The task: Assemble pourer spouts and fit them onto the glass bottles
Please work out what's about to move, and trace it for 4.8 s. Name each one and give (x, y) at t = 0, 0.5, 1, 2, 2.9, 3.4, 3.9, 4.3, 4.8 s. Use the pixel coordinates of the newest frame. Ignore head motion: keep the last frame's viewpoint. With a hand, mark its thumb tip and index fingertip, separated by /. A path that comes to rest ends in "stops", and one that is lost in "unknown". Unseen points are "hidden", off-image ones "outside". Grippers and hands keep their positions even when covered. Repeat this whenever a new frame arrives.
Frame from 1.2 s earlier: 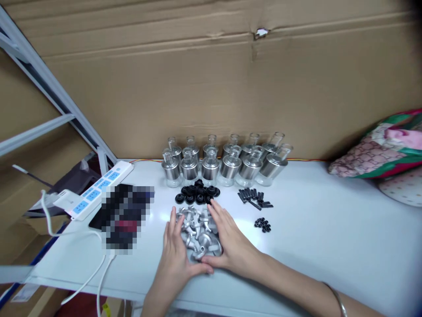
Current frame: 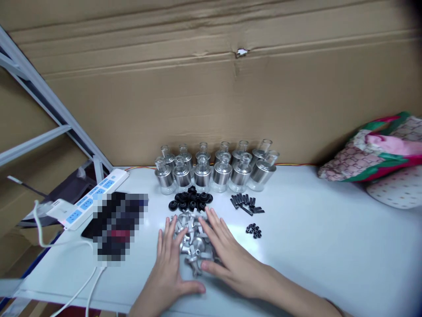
left hand: (202, 283)/(185, 227) (202, 181)/(200, 148) (210, 172)/(213, 145) (194, 167)/(192, 147) (186, 170)/(182, 146) (186, 170)/(182, 146) (217, 201)/(218, 199) (209, 218)/(215, 215) (212, 218)/(215, 215)
right hand: (201, 263)/(198, 218) (221, 180)/(221, 148) (224, 168)/(216, 157) (234, 167)/(234, 145) (247, 171)/(248, 148) (248, 172)/(245, 147) (225, 218)/(224, 218) (220, 226)/(219, 228) (223, 218)/(223, 223)

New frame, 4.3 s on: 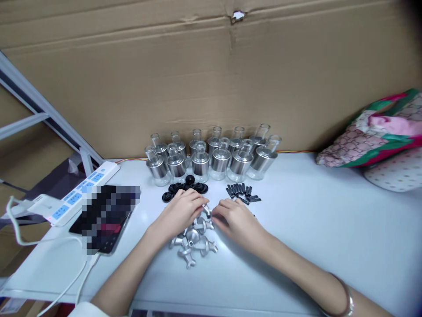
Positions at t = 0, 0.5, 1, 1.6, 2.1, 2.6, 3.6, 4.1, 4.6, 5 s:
silver pourer spout: (206, 210) (205, 209) (209, 209) (214, 211) (219, 217) (205, 221) (205, 214) (205, 216) (205, 215) (209, 214)
left hand: (204, 208)/(210, 205) (206, 208)/(210, 206) (200, 208)/(201, 212) (213, 220)/(212, 213) (219, 227)/(219, 222) (204, 222)/(206, 226) (215, 228)/(215, 220) (217, 236)/(210, 216) (217, 234)/(208, 215) (211, 223)/(210, 223)
right hand: (216, 216)/(215, 218) (219, 208)/(218, 213) (217, 216)/(220, 215) (224, 210)/(224, 212) (230, 214)/(231, 226) (254, 190)/(250, 193) (256, 211)/(247, 213) (258, 212)/(248, 210) (258, 214)/(247, 207) (266, 217)/(260, 212)

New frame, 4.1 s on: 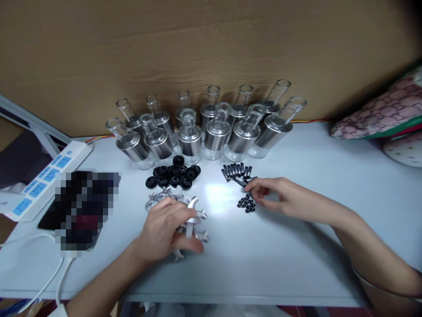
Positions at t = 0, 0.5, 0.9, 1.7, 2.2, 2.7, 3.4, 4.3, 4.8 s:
silver pourer spout: (191, 217) (192, 215) (198, 209) (198, 213) (201, 213) (203, 215) (203, 213) (214, 220) (211, 218)
small black spout tip: hidden hidden hidden hidden hidden hidden (224, 200) (229, 211) (225, 205)
left hand: (206, 247)/(198, 216) (207, 239)/(196, 215) (200, 221)/(198, 221) (205, 225)/(200, 216) (209, 231)/(203, 220) (209, 236)/(203, 218) (205, 227)/(200, 210) (215, 239)/(207, 224) (213, 235)/(205, 218)
right hand: (256, 197)/(244, 194) (256, 199)/(244, 191) (264, 201)/(258, 196) (247, 205)/(240, 203) (243, 206)/(239, 206) (244, 206)/(239, 207) (228, 208)/(225, 210) (226, 217)/(226, 211) (227, 208)/(212, 197)

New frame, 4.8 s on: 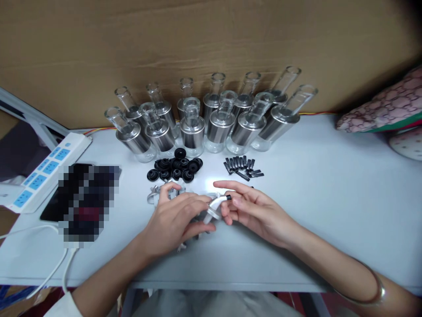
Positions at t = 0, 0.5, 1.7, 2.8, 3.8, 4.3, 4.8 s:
silver pourer spout: (214, 210) (218, 220) (227, 219) (229, 200) (235, 215) (239, 212) (229, 208)
small black spout tip: (229, 197) (231, 208) (240, 204) (244, 191) (242, 199) (261, 206) (251, 216)
black rubber stopper: (188, 176) (188, 176) (188, 175) (199, 187) (215, 210) (206, 208) (207, 209)
left hand: (216, 226)/(208, 210) (217, 232)/(207, 225) (187, 187)/(188, 173) (192, 197)/(203, 193) (206, 217)/(209, 208) (202, 213)/(201, 207) (202, 213)/(203, 210)
right hand: (232, 200)/(216, 189) (233, 206)/(211, 206) (240, 201)/(224, 205) (244, 189)/(229, 189) (243, 198)/(229, 206) (264, 203)/(247, 202) (252, 215)/(239, 201)

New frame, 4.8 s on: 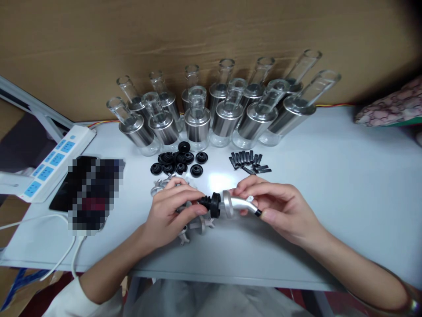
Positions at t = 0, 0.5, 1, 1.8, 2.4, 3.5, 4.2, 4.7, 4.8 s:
silver pourer spout: (235, 203) (230, 207) (228, 212) (227, 216) (226, 199) (225, 230) (226, 236) (227, 240) (227, 240)
small black spout tip: (258, 213) (248, 220) hidden hidden (235, 211) (225, 240) (228, 243) (228, 248) (228, 247)
black rubber stopper: (212, 204) (211, 203) (212, 206) (213, 211) (225, 185) (227, 219) (226, 224) stops
left hand: (206, 208)/(207, 205) (206, 207)/(206, 203) (209, 210)/(207, 206) (215, 220)/(214, 210) (221, 226)/(214, 211) (219, 223)/(225, 218) (221, 229)/(224, 222) (226, 240)/(222, 224) (227, 239)/(223, 224)
right hand: (260, 212)/(246, 196) (243, 223)/(239, 207) (238, 230)/(239, 214) (236, 229)/(236, 219) (231, 207)/(224, 211) (235, 225)/(231, 218) (234, 229)/(228, 224) (233, 230)/(229, 229) (233, 232)/(229, 230)

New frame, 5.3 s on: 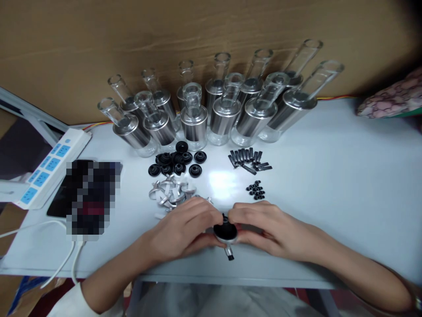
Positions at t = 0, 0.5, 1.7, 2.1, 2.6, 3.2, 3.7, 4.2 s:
silver pourer spout: (227, 242) (226, 240) (225, 231) (225, 238) (228, 228) (226, 218) (230, 224) (223, 222)
small black spout tip: (231, 257) (230, 249) (225, 245) (221, 248) (235, 257) (229, 201) (229, 208) (215, 202)
black rubber stopper: (226, 228) (226, 227) (226, 217) (228, 225) (225, 214) (220, 230) (227, 242) (221, 237)
left hand: (228, 243)/(223, 233) (227, 239)/(223, 228) (214, 226)/(224, 217) (212, 226)/(226, 225) (222, 233)/(223, 217) (225, 233)/(223, 213) (232, 246)/(237, 230) (228, 244)/(228, 223)
right hand: (235, 235)/(227, 234) (235, 232)/(228, 229) (235, 227)/(229, 215) (235, 237)/(228, 227) (234, 227)/(226, 217) (233, 204)/(226, 214) (231, 210)/(236, 224) (251, 172)/(255, 178)

